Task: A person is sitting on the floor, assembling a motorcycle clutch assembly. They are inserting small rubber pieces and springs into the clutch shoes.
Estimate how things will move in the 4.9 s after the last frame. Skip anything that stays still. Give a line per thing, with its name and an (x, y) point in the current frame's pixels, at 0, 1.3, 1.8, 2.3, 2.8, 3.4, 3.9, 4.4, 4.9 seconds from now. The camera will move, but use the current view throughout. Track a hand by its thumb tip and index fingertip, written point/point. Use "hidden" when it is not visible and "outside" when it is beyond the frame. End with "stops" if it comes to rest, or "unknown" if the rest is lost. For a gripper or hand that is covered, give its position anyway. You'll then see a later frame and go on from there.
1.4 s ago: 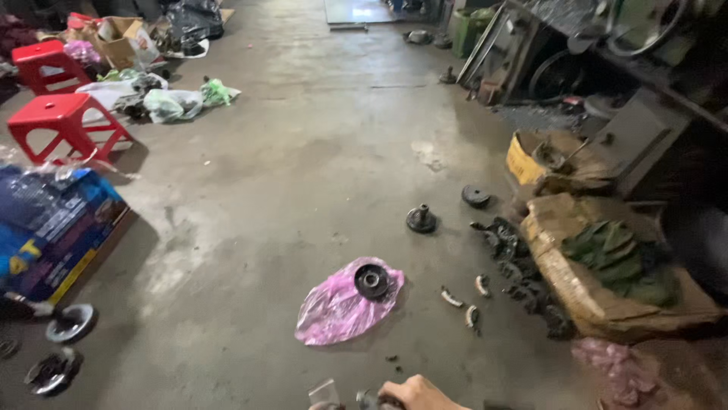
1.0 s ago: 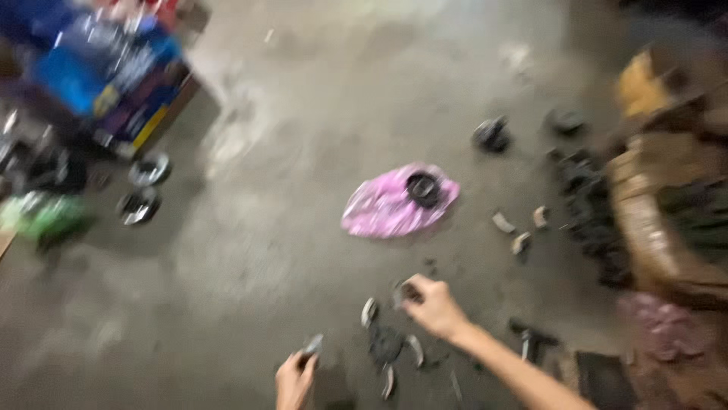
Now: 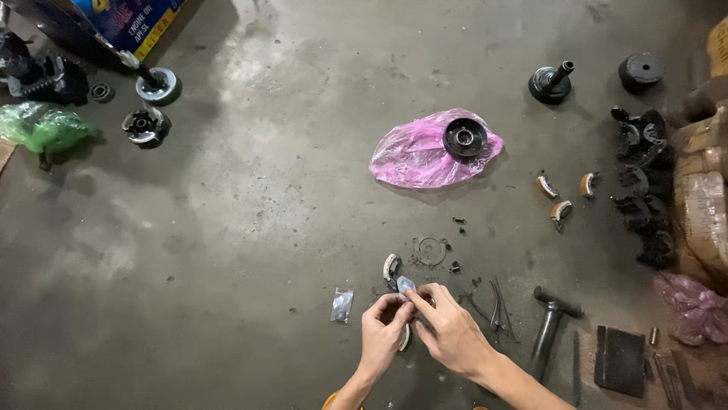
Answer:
small clear zip bag for rubber pieces: (406, 287) (401, 227) (394, 250) (386, 261) (384, 259) (414, 262) (424, 272) (427, 306) (418, 321)
left hand: (412, 309)/(411, 308) (392, 247)/(393, 243) (381, 252)/(381, 260) (372, 270)/(365, 263) (371, 261)/(364, 268) (402, 277)/(402, 257) (425, 291)/(428, 273) (419, 323)/(420, 297) (383, 359)/(427, 322)
right hand: (418, 326)/(408, 293) (428, 249)/(433, 254) (435, 269)/(429, 258) (408, 284)/(416, 285) (411, 291)/(399, 276) (433, 276)/(441, 275) (437, 284)/(430, 281) (436, 314)/(430, 312) (418, 311)/(410, 326)

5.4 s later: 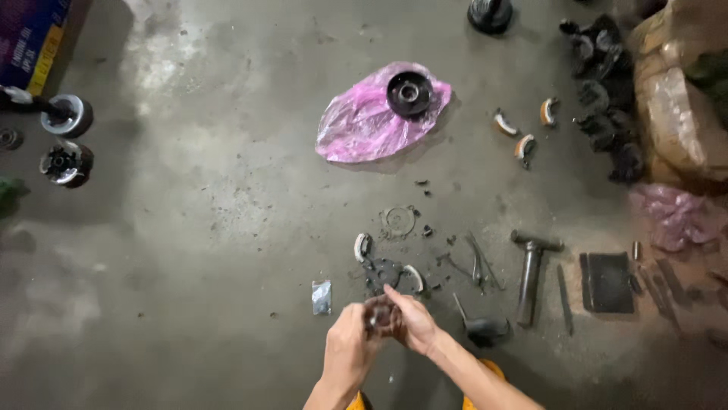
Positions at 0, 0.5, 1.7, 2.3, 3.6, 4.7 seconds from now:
small clear zip bag for rubber pieces: (378, 318) (373, 317) (315, 276) stops
small black rubber pieces: hidden hidden (375, 317) (377, 317) (368, 329) (372, 331)
left hand: (381, 331)/(372, 323) (367, 332)/(363, 332) (365, 308)/(385, 304) (349, 305)/(392, 299) (365, 330)/(367, 315) (372, 337)/(371, 326)
right hand: (385, 292)/(369, 309) (382, 305)/(372, 308) (382, 316)/(368, 302) (381, 326)/(386, 321) (373, 317)/(368, 305) (400, 289)/(404, 292)

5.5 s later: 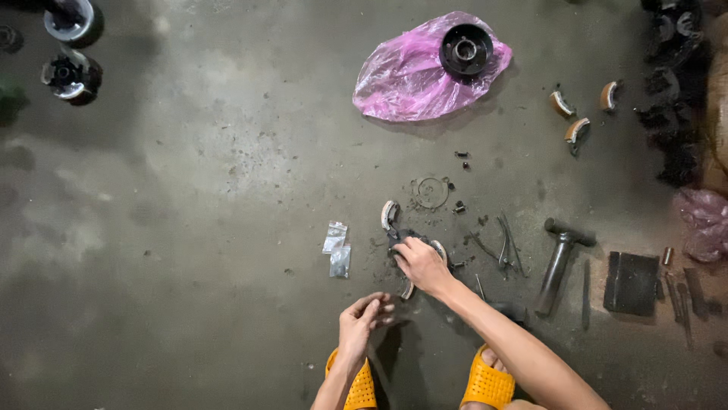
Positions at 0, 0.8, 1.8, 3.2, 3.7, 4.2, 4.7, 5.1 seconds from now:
clutch shoe assembly: (408, 246) (408, 246) (401, 263) (413, 307) (421, 334) (397, 310) (382, 327) (378, 304)
left hand: (377, 307)/(385, 301) (377, 242)/(373, 225) (388, 299)/(395, 244) (432, 354)/(399, 271) (446, 403)/(412, 295) (417, 350)/(394, 278) (338, 299)/(389, 305) (368, 308)/(364, 293)
right hand: (398, 262)/(396, 253) (391, 258)/(394, 258) (425, 284)/(425, 287) (420, 339)/(406, 274) (438, 360)/(405, 294) (406, 340)/(405, 277) (398, 318)/(402, 316) (399, 322)/(402, 329)

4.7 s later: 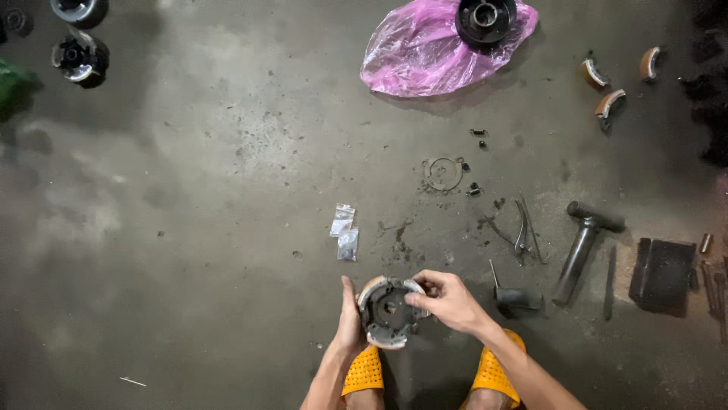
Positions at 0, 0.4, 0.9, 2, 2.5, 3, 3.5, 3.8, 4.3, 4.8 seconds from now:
clutch shoe assembly: (390, 311) (388, 287) (361, 317) (405, 310) (403, 315) (390, 313) (409, 346) (422, 328) (412, 336) (416, 318)
left hand: (346, 282)/(399, 289) (377, 291)/(374, 275) (354, 315)/(348, 291) (397, 315)/(385, 284) (394, 318)/(393, 292) (380, 307)/(379, 286) (408, 330)/(420, 331) (383, 347)/(417, 313) (378, 322)/(413, 322) (442, 371)/(412, 286)
right hand: (406, 302)/(411, 300) (409, 306)/(412, 313) (415, 270)/(399, 253) (425, 308)/(422, 301) (417, 318)/(417, 310) (421, 304)/(419, 303) (446, 389)/(388, 323) (432, 377)/(420, 295) (408, 383)/(408, 309) (436, 365)/(434, 285)

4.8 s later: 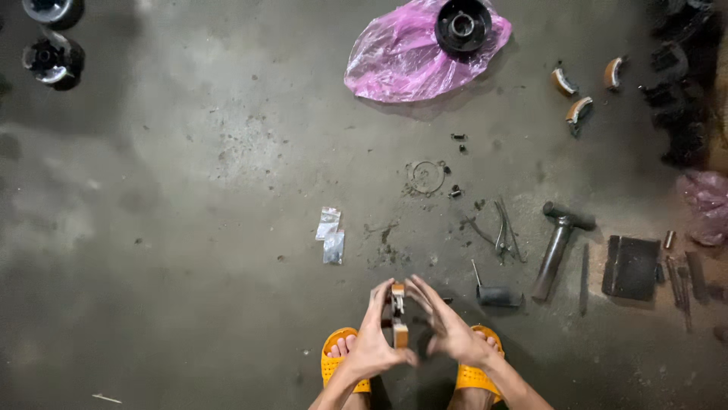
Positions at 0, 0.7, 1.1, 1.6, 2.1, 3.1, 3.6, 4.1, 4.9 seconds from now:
clutch shoe assembly: (398, 315) (425, 339) (421, 316) (409, 289) (403, 258) (404, 239) (405, 238) stops
small black clutch spring: (455, 192) (455, 192) (455, 192) (455, 192) (455, 192) (414, 296) hidden hidden hidden
small black clutch spring: (447, 300) (447, 300) (447, 300) (447, 300) (447, 300) (447, 300) (447, 300) (447, 300) (418, 281)
left hand: (425, 365)/(395, 284) (442, 380)/(434, 323) (437, 361)/(410, 271) (422, 340)/(389, 266) (395, 298)/(397, 244) (410, 310)/(410, 296) (401, 265)/(401, 261) (400, 259)/(397, 240) (415, 293)/(420, 282)
right hand: (418, 360)/(415, 282) (442, 313)/(406, 285) (433, 344)/(415, 272) (398, 314)/(401, 268) (442, 247)/(415, 225) (421, 301)/(419, 303) (437, 255)/(433, 250) (416, 255)/(427, 237) (424, 289)/(421, 287)

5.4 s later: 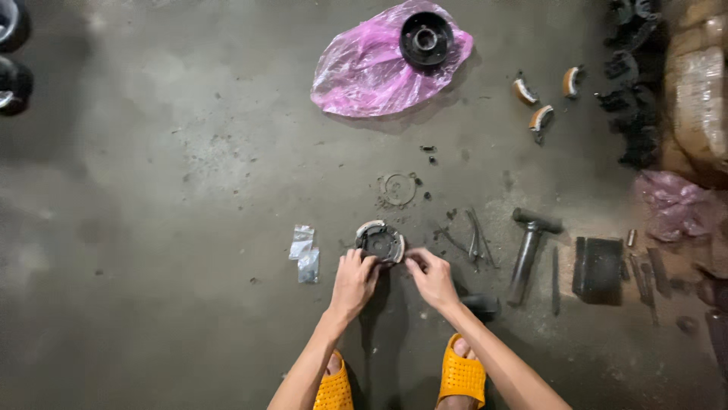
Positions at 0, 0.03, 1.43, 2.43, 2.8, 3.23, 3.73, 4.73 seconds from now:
clutch shoe assembly: (380, 244) (379, 243) (374, 262) (377, 264) (377, 264) (395, 264) (413, 261) (390, 256)
small black clutch spring: (428, 148) (428, 148) (388, 266) hidden hidden hidden hidden hidden
thin metal hook tool: (482, 236) (482, 236) (482, 236) (482, 236) (482, 236) (476, 222) (445, 266) (388, 262)
left hand: (378, 272)/(375, 267) (378, 270)/(376, 266) (378, 301)/(373, 275) (374, 288)/(372, 287) (377, 296)/(365, 263) (393, 293)/(377, 249) (403, 284)/(421, 258) (382, 267)/(375, 244)
right hand: (407, 266)/(406, 258) (407, 261)/(407, 251) (393, 276)/(390, 276) (404, 269)/(401, 264) (386, 276)/(395, 254) (475, 225)/(478, 229) (443, 274)/(440, 272) (396, 276)/(396, 282)

